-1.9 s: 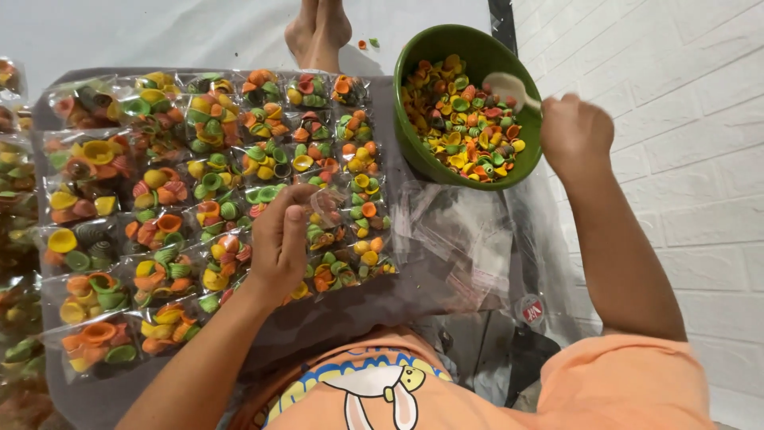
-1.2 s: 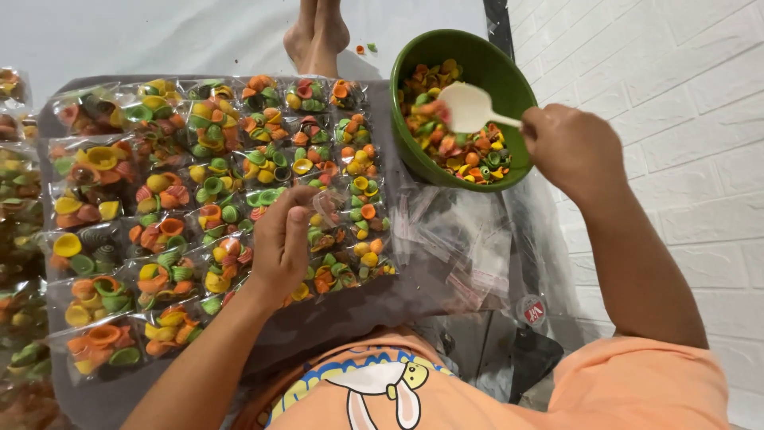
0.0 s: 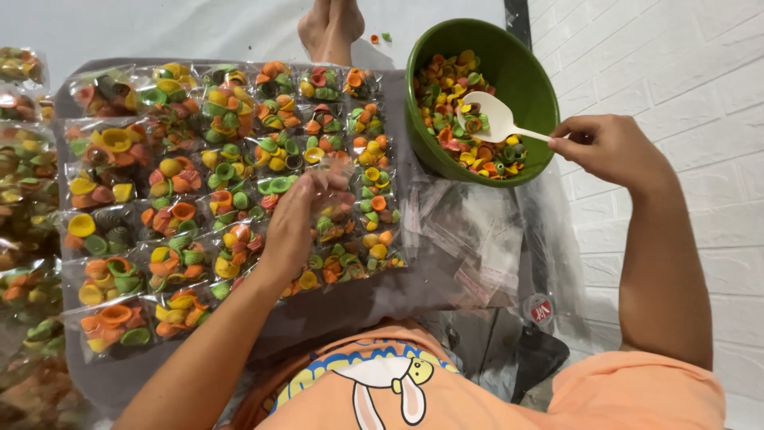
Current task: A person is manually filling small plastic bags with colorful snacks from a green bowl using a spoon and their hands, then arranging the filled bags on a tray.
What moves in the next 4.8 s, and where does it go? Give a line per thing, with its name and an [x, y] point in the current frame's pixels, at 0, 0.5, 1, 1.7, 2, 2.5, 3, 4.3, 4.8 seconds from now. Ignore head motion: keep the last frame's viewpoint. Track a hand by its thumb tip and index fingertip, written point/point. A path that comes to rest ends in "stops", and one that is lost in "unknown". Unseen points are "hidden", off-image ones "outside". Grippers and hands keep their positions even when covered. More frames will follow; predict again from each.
white plastic spoon: [503, 124] [436, 156] [392, 158] [391, 143] [469, 87] [478, 131] [485, 135] [422, 143] [462, 128]
small clear plastic bag: [333, 186] [336, 193] [340, 203] [335, 200] [330, 186] [327, 180] [339, 191] stops
left hand: [308, 183]/[334, 188] [312, 184]/[343, 187] [316, 186]/[345, 185] [312, 175]/[360, 181] [344, 222]/[351, 172] [347, 211]/[349, 168] [356, 221]/[351, 165] [361, 224]/[368, 184] [356, 223]/[360, 184]
right hand: [556, 146]/[556, 147] [507, 170]/[503, 163] [459, 163]/[467, 156] [468, 138]/[484, 146] [552, 108]/[551, 108] [531, 150]/[537, 147] [536, 156]/[539, 157] [500, 158]/[498, 148] [528, 153]/[527, 145]

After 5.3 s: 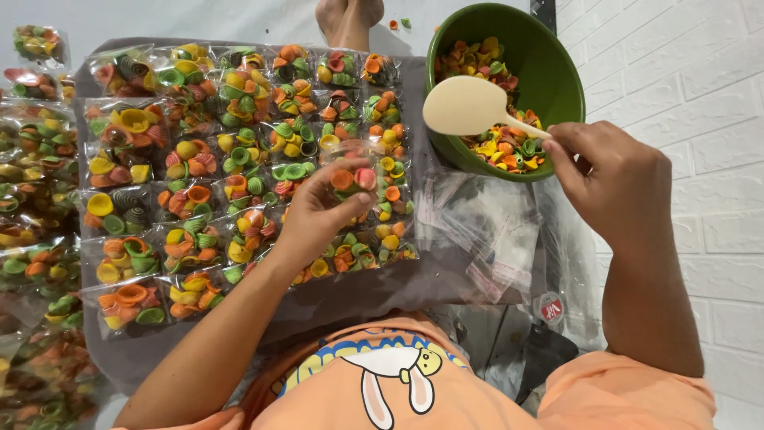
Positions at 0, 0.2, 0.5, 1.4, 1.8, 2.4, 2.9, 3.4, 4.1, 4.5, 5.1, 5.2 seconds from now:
white plastic spoon: [487, 111] [519, 95] [498, 81] [495, 112] [490, 119] [501, 115] [438, 135] [511, 101] [519, 95] [507, 96] [500, 102] [499, 101]
small clear plastic bag: [352, 179] [351, 183] [351, 182] [364, 190] [366, 189] [370, 192] [379, 199] [357, 185] [354, 188] stops
left hand: [367, 201]/[368, 166] [364, 197]/[368, 170] [353, 184]/[371, 174] [361, 219]/[373, 161] [363, 220]/[375, 166] [370, 225]/[378, 168] [372, 232]/[382, 173] [358, 200]/[368, 175] [342, 180]/[363, 171] [349, 181]/[358, 182] [345, 176]/[367, 173] [346, 177]/[364, 168]
right hand: [555, 138]/[555, 132] [581, 123]/[585, 127] [554, 103]/[561, 113] [549, 137]/[552, 132] [545, 140]/[547, 135] [559, 137]/[559, 135] [510, 148]/[512, 141] [573, 138]/[573, 132] [563, 124]/[567, 121] [551, 123]/[554, 120] [541, 127]/[547, 114] [532, 133]/[539, 110]

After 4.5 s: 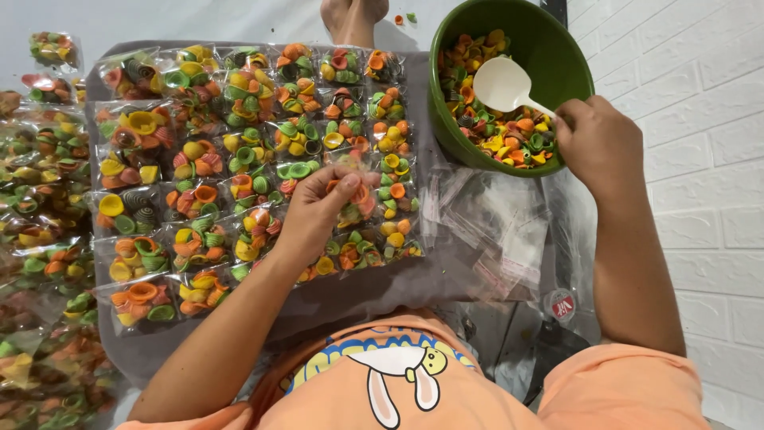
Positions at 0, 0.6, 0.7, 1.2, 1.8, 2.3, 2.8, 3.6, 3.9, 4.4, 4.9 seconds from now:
small clear plastic bag: [353, 191] [359, 189] [358, 188] [377, 203] [375, 210] [374, 213] [377, 209] [381, 213] [380, 211] [364, 200] [352, 208]
left hand: [355, 180]/[365, 181] [351, 176]/[374, 172] [352, 176]/[371, 167] [370, 190]/[389, 184] [372, 206]/[378, 179] [365, 198]/[366, 197] [357, 196]/[362, 187] [359, 206]/[374, 209] [373, 216]/[360, 201] [351, 221]/[350, 187] [343, 240]/[338, 192]
right hand: [563, 120]/[566, 117] [552, 125]/[559, 111] [542, 130]/[550, 107] [381, 216]/[392, 171] [383, 215]/[385, 205] [383, 219]/[379, 196] [394, 202]/[388, 190] [403, 204]/[399, 202] [402, 200]/[393, 217] [421, 207]/[396, 202] [362, 230]/[365, 196]

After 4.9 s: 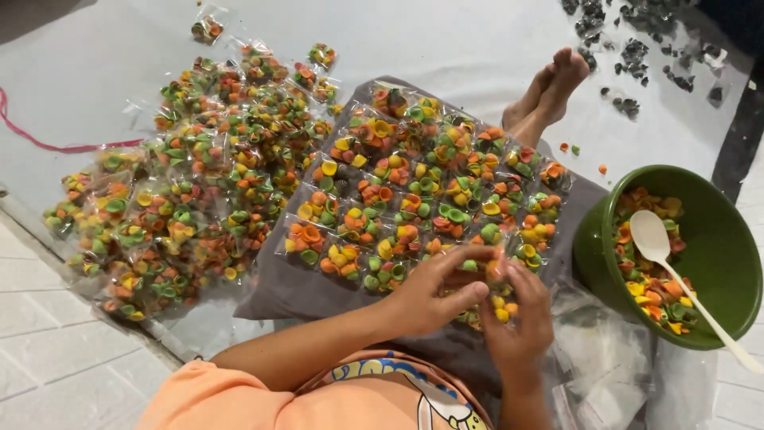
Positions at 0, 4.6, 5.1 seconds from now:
small clear plastic bag: [493, 272] [412, 164] [412, 164]
right hand: [481, 294]/[508, 270] [576, 354]/[580, 351] [575, 354]/[579, 352]

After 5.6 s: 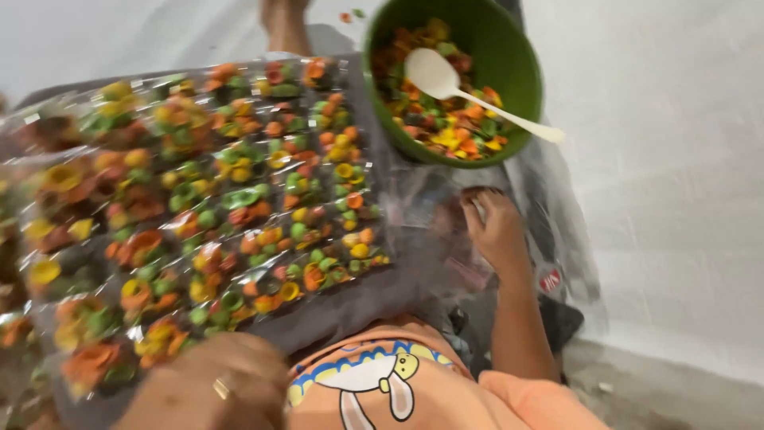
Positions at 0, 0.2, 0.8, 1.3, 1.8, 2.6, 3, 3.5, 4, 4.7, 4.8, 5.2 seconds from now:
small clear plastic bag: hidden [444, 204] [434, 202] [334, 211] [340, 218] [323, 214] [346, 233] [360, 259] [353, 235] [353, 231] stops
left hand: [273, 422]/[268, 429] [298, 275]/[293, 267] [355, 254]/[356, 219] [330, 213]/[325, 217] [343, 241]/[324, 174] [334, 220]/[318, 219] [340, 234]/[337, 230] [356, 274]/[347, 208] [354, 259]/[336, 188] [335, 234]/[317, 184] [338, 231]/[319, 185] [341, 230]/[322, 186]
right hand: [467, 207]/[466, 200] [454, 210]/[467, 197] [453, 206]/[450, 196] [335, 276]/[342, 200] [356, 236]/[351, 234] [348, 257]/[350, 218] [347, 259]/[352, 212] [376, 245]/[379, 257] [379, 222]/[368, 205] [364, 228]/[361, 212] [355, 227]/[354, 204] [357, 225]/[352, 214]

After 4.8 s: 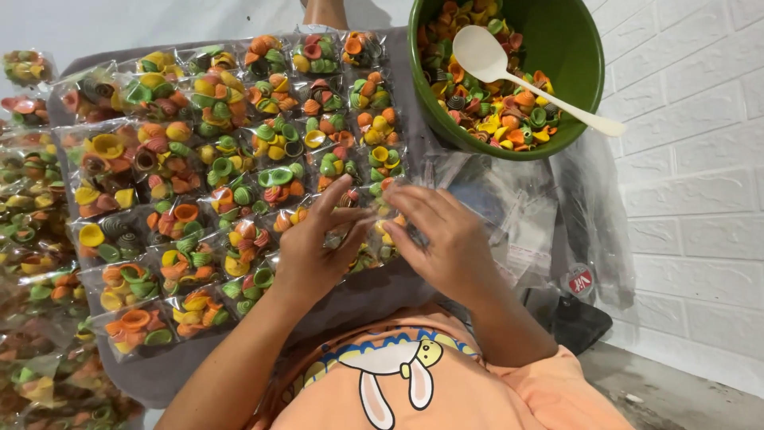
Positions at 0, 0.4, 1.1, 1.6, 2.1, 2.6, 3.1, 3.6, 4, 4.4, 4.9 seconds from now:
white plastic spoon: [509, 75] [509, 75] [509, 75] [509, 75] [509, 75] [509, 75] [501, 68] [522, 15] [497, 83] [508, 80] [527, 86]
small clear plastic bag: [377, 225] [376, 221] [378, 221] [372, 219] [378, 228] [375, 230] [349, 208] [353, 211] [347, 209] [340, 201] [339, 198]
left hand: [364, 224]/[347, 177] [368, 223]/[350, 177] [372, 225]/[366, 188] [372, 251]/[374, 192] [365, 243]/[378, 196] [360, 232]/[386, 204] [334, 206]/[361, 187] [336, 213]/[357, 192] [328, 209]/[353, 188] [315, 198]/[349, 181] [311, 190]/[352, 178]
right hand: [382, 221]/[382, 197] [385, 219]/[380, 207] [388, 231]/[374, 227] [379, 238]/[364, 229] [373, 250]/[357, 233] [378, 258]/[360, 225] [541, 85]/[537, 66] [579, 37]/[565, 29] [540, 89]/[533, 82] [561, 92]/[555, 83] [590, 103]/[583, 91]

